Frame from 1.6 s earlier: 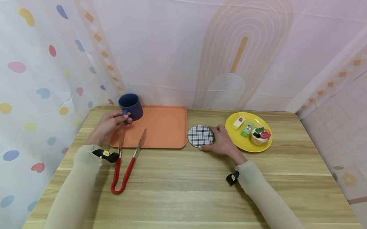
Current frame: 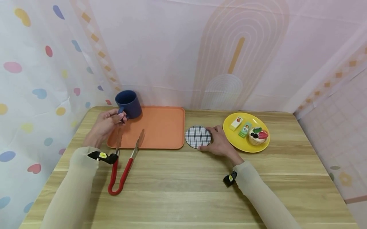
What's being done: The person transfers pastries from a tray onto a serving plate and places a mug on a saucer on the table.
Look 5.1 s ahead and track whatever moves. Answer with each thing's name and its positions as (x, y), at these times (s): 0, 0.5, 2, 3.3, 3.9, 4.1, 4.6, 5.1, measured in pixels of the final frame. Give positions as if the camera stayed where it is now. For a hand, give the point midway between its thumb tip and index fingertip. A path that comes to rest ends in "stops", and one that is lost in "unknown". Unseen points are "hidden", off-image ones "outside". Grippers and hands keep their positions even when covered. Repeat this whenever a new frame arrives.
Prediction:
dark blue mug: (128, 104) (131, 104) (154, 108) (171, 113) (180, 116) (183, 117) (192, 120) (198, 125)
left hand: (118, 114) (121, 115) (142, 121) (158, 125) (167, 129) (169, 130) (178, 133) (184, 137)

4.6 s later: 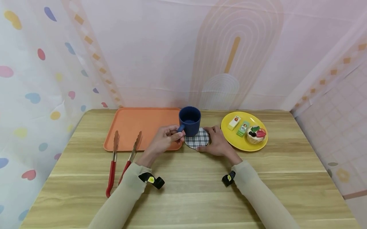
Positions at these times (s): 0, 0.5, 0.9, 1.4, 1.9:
dark blue mug: (190, 121) (196, 126) (197, 128) stops
left hand: (176, 134) (182, 138) (184, 140) (184, 140) (175, 132)

